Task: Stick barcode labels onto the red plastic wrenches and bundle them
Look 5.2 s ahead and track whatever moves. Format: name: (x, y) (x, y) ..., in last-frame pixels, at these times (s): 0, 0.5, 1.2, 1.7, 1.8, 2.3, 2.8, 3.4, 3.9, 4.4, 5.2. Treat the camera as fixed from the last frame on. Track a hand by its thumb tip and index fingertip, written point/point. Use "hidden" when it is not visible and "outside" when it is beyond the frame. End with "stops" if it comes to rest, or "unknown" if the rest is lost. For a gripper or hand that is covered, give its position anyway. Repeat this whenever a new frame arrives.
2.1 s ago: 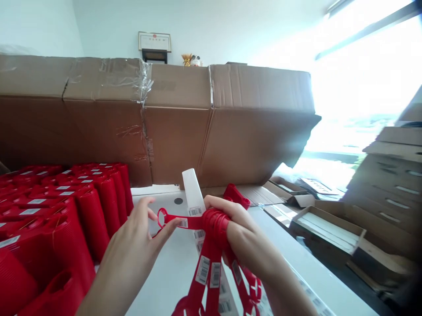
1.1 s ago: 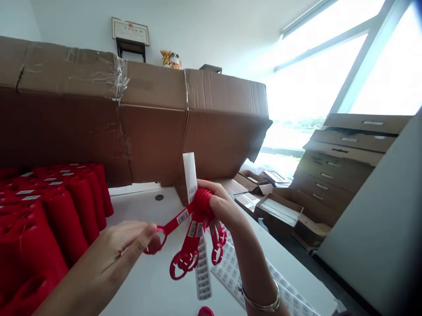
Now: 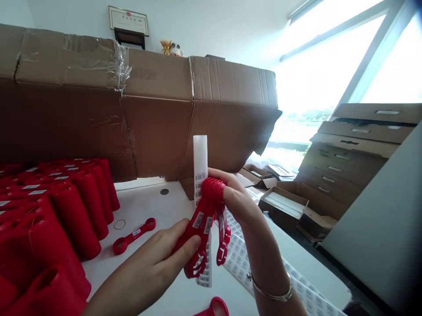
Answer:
first bunch of red plastic wrenches: (206, 224) (178, 214) (196, 169) (189, 200) (193, 207) (198, 213) (201, 214) (197, 199) (192, 204) (197, 200) (181, 237)
strip of barcode labels: (200, 206) (193, 201) (197, 186) (199, 190) (198, 191) (197, 191) (195, 189) (192, 176) (191, 174) (192, 176) (175, 201)
left hand: (199, 236)/(202, 227) (185, 220)/(197, 232) (196, 218)/(192, 230) (200, 234)/(194, 235) (201, 239)/(194, 237) (195, 232)/(207, 225) (199, 230)/(206, 223) (208, 227)/(206, 205) (192, 228)/(198, 221) (205, 225)/(203, 216) (182, 247)/(178, 252)
right hand: (203, 187)/(194, 187) (198, 186)/(191, 185) (200, 178)/(197, 181) (199, 185)/(194, 186) (201, 186)/(197, 188) (199, 187)/(196, 188) (199, 188)/(194, 189) (194, 187)/(190, 184) (196, 189)/(189, 186) (190, 191)/(187, 186) (201, 214)/(199, 218)

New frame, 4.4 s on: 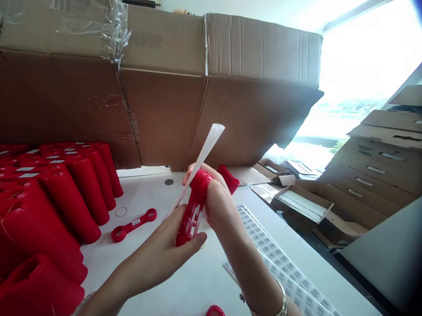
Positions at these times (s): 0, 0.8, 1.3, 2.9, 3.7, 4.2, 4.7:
first bunch of red plastic wrenches: (194, 208) (173, 245) (165, 235) (136, 219) (134, 224) stops
strip of barcode labels: (195, 169) (175, 197) (176, 209) (208, 205) (212, 205) (208, 198) (214, 190)
second bunch of red plastic wrenches: (214, 312) (214, 312) (214, 312) (214, 312) outside outside (201, 293)
left hand: (207, 231)/(207, 219) (177, 255)/(172, 257) (174, 242)/(167, 229) (142, 225)/(140, 216) outside outside (197, 306)/(180, 298)
right hand: (192, 187)/(189, 181) (205, 215)/(201, 221) (173, 219)/(180, 211) (192, 182)/(199, 187) (191, 183)/(202, 187) (197, 163)/(201, 170) (202, 161)/(213, 179)

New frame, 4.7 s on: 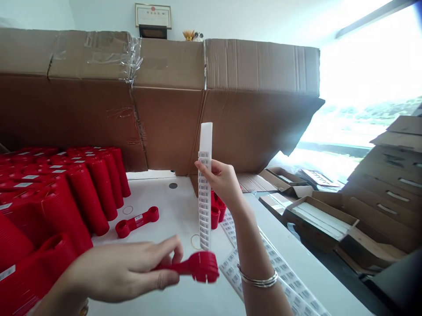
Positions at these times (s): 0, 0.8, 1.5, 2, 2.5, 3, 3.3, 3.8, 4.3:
strip of barcode labels: (205, 188) (170, 194) (158, 194) (151, 193) (146, 171) (154, 172) (185, 189) (179, 194) (182, 193)
second bunch of red plastic wrenches: (185, 267) (165, 201) (154, 197) (146, 203) (147, 196) (159, 191) (175, 180) (172, 180) (176, 180)
left hand: (180, 277)/(169, 274) (173, 196)/(176, 192) (156, 196)/(156, 202) (141, 162)/(138, 163) (140, 162)/(136, 165) (142, 161)/(143, 167) (150, 169)/(149, 184) (162, 171)/(162, 182) (160, 172)/(161, 183)
right hand: (195, 163)/(205, 179) (167, 182)/(168, 188) (152, 182)/(162, 193) (146, 192)/(162, 202) (151, 192)/(159, 199) (161, 183)/(170, 193) (181, 165)/(190, 180) (177, 162)/(182, 180) (179, 162)/(184, 180)

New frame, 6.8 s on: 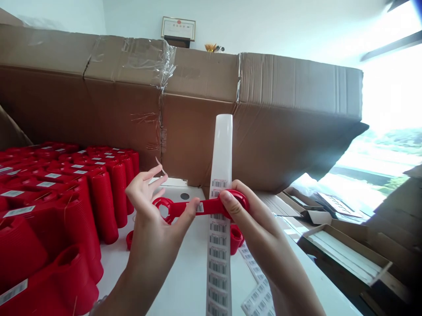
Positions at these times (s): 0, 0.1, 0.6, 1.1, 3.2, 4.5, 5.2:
strip of barcode labels: (220, 219) (215, 219) (223, 218) (222, 214) (230, 229) (220, 230) (221, 230)
second bunch of red plastic wrenches: (201, 207) (197, 208) (205, 206) (208, 196) (214, 202) (208, 219) (209, 219)
left hand: (198, 198)/(160, 173) (199, 199)/(157, 172) (188, 190)/(166, 178) (179, 185)/(180, 202) unknown
right hand: (218, 191)/(222, 212) (216, 191)/(219, 211) (223, 186)/(224, 204) (230, 180)/(228, 197) (235, 201)/(235, 209) (232, 217)/(226, 224) (235, 218)/(227, 224)

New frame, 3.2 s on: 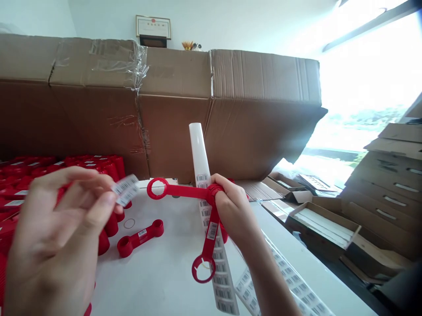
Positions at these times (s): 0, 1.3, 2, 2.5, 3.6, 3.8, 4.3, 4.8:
strip of barcode labels: (210, 217) (200, 220) (199, 219) (200, 219) (206, 215) (199, 215) (198, 211) (207, 207)
second bunch of red plastic wrenches: (194, 195) (186, 211) (187, 211) (187, 211) (193, 201) (184, 204) (185, 200) (188, 201)
right hand: (214, 191)/(213, 198) (211, 206)/(203, 213) (212, 206)/(204, 213) (213, 206)/(203, 212) (212, 195)/(207, 201) (209, 200)/(204, 205) (208, 195)/(203, 200) (211, 184)/(209, 188)

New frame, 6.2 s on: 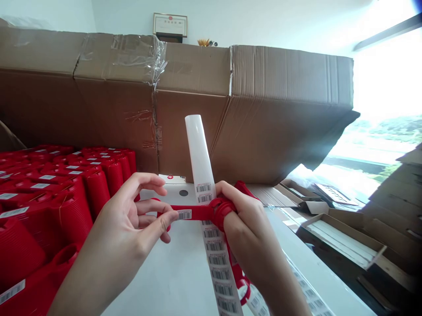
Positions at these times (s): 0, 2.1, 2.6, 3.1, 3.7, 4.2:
strip of barcode labels: (210, 222) (227, 210) (231, 219) (234, 226) (223, 224) (187, 228)
second bunch of red plastic wrenches: (194, 212) (199, 212) (202, 214) (209, 209) (199, 210) (176, 245)
right hand: (219, 205)/(211, 215) (236, 207)/(232, 208) (237, 203)/(233, 206) (233, 195)/(232, 200) (223, 194)/(217, 200) (199, 225)/(195, 233)

